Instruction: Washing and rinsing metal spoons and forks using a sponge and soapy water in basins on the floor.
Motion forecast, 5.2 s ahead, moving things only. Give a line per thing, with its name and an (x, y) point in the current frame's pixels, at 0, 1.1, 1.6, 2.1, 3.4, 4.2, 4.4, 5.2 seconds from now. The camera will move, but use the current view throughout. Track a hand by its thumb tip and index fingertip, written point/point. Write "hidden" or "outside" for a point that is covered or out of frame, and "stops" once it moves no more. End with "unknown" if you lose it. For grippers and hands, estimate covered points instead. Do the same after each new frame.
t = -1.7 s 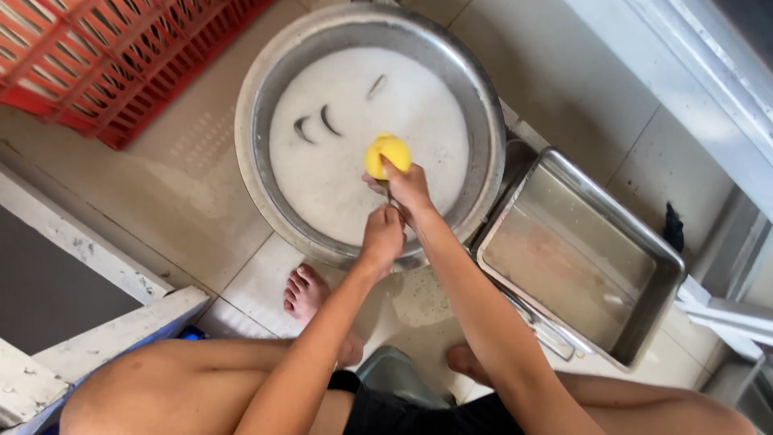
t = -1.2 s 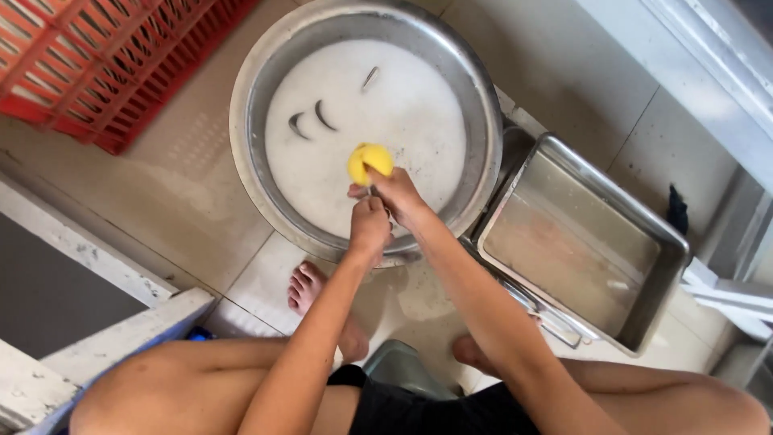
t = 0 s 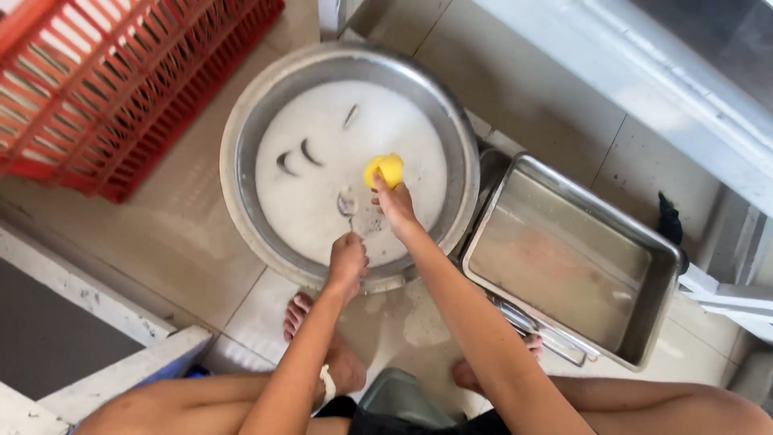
metal spoon: (349, 217) (502, 237) (507, 240) (512, 243) (499, 234) (510, 246) (507, 247) (576, 251)
left hand: (352, 232)/(365, 238) (492, 248)/(491, 240) (501, 250)/(497, 248) (497, 249)/(497, 244) (506, 248)/(509, 238) (512, 245)/(521, 251) (510, 245)/(518, 254) (536, 217)/(533, 217)
right hand: (374, 176)/(384, 184) (560, 246)/(549, 241) (554, 247)/(541, 243) (551, 246)/(542, 241) (535, 262)/(527, 262) (542, 256)/(536, 256) (555, 236)/(545, 233) (579, 254)/(581, 253)

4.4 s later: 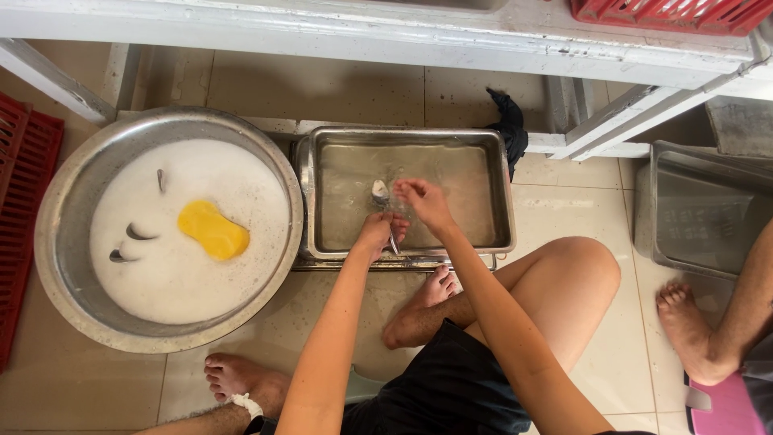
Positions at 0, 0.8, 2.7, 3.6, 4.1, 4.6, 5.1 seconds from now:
metal spoon: (386, 216) (408, 192) hidden hidden hidden hidden hidden
metal spoon: hidden hidden hidden hidden (291, 224) (245, 240) hidden
left hand: (387, 213)/(400, 216) (363, 185)/(373, 183) (162, 283)/(184, 274) (115, 268)/(134, 254) (137, 269)/(156, 256) (224, 266)/(233, 265) (184, 261)/(201, 254)
right hand: (402, 188)/(398, 189) (412, 193)/(413, 192) unknown

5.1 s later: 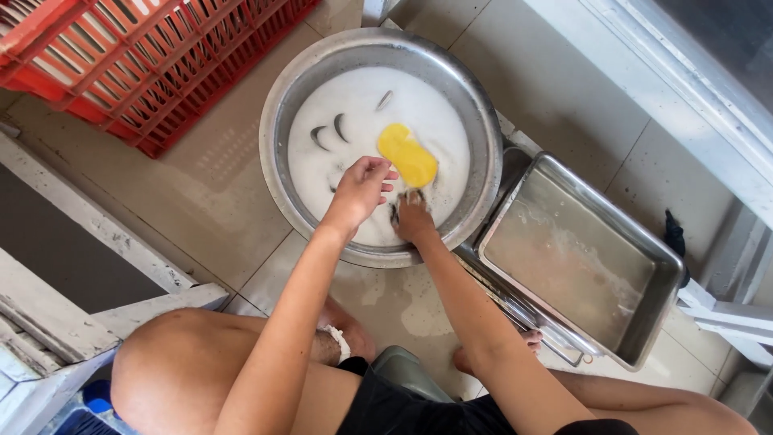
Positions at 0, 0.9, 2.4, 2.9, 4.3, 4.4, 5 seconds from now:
yellow sponge: (407, 155) (407, 155) (407, 155) (407, 155) (412, 168) (406, 173) (412, 171)
metal fork: hidden hidden (397, 181) (394, 171) (374, 191) (372, 187) (381, 185)
left hand: (385, 164)/(388, 165) (372, 162)/(378, 165) (370, 162)/(376, 164) (377, 190)/(382, 196) (370, 193)/(381, 203) (368, 192)/(379, 201) (389, 195)/(389, 193)
right hand: (396, 223)/(403, 196) (392, 213)/(391, 206) (414, 191)/(410, 185) (402, 155)/(402, 149) (392, 185)/(408, 158) (386, 187)/(396, 150) (406, 180)/(404, 161)

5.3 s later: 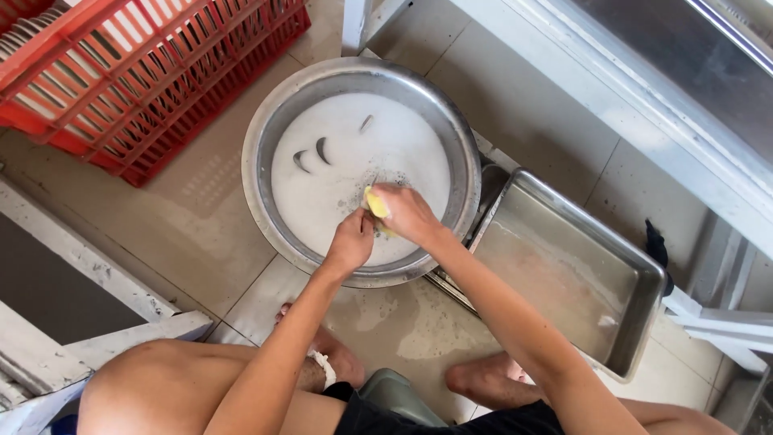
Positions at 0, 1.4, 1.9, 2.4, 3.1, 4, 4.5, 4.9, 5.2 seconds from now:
yellow sponge: (377, 203) (366, 195) (367, 182) (374, 184) (365, 195) (371, 183) (381, 175) (406, 168) (409, 162)
left hand: (368, 222)/(374, 223) (361, 212)/(371, 220) (360, 208)/(372, 214) (364, 211)/(375, 218) (361, 213)/(374, 222) (359, 214)/(360, 230) (352, 211)/(355, 224) (362, 213)/(368, 228) (366, 213)/(368, 228)
right hand: (374, 205)/(374, 198) (366, 199)/(363, 188) (361, 187)/(364, 178) (364, 191)/(367, 181) (364, 199)/(365, 191) (363, 188)/(373, 183) (387, 155)/(384, 170) (407, 142)/(409, 160) (408, 146)/(413, 162)

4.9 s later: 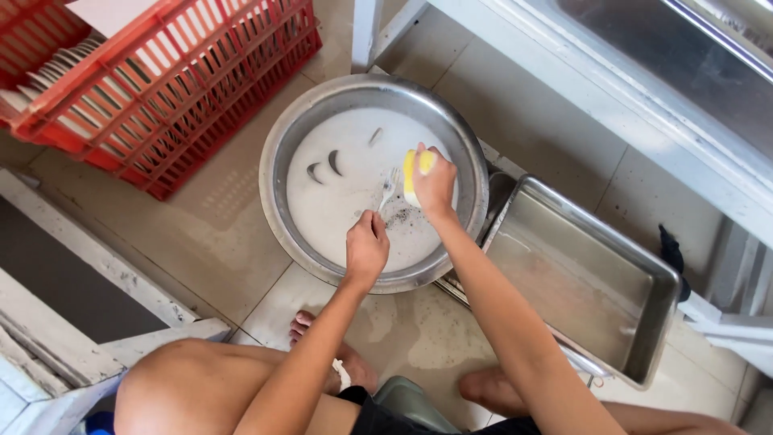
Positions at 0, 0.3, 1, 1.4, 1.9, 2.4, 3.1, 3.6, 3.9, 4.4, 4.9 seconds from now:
yellow sponge: (417, 170) (420, 165) (391, 197) (382, 197) (382, 201) (380, 198) (379, 206) (377, 206) (384, 201) stops
metal fork: (385, 199) (386, 199) (379, 202) (374, 207) (373, 210) (373, 209) (372, 215) (375, 219) stops
right hand: (417, 145)/(419, 163) (418, 149)/(424, 165) (384, 196)/(391, 181) (387, 199)/(381, 180) (383, 203)/(376, 186) (384, 203)/(378, 192) (387, 210)/(379, 200) (389, 215)/(381, 199) (392, 210)/(385, 197) stops

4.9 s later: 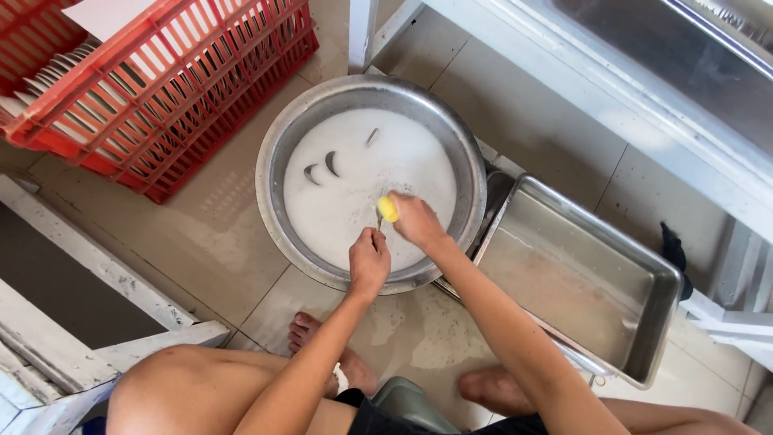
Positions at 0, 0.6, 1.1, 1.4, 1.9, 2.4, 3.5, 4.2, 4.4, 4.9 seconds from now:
yellow sponge: (388, 209) (389, 205) (401, 211) (393, 195) (395, 194) (386, 226) (344, 199) stops
metal fork: (379, 222) (384, 224) (371, 208) (380, 214) (386, 215) (379, 205) (497, 255) (496, 262) (494, 257) (494, 252)
left hand: (373, 233)/(381, 240) (379, 233)/(386, 240) (371, 224)/(376, 230) (376, 226)/(381, 235) (379, 230)/(385, 240) (372, 217)/(383, 225) (479, 243)/(479, 231) (486, 254)/(478, 254) (479, 244)/(475, 247) (492, 249)/(483, 235)
right hand: (396, 217)/(388, 208) (396, 210)/(395, 199) (395, 217)/(402, 202) (393, 207)/(384, 189) (394, 209)/(390, 192) (396, 224)/(409, 204) (508, 259)/(504, 264) (509, 255)/(512, 264) (520, 254)/(519, 261) (512, 255)/(507, 266)

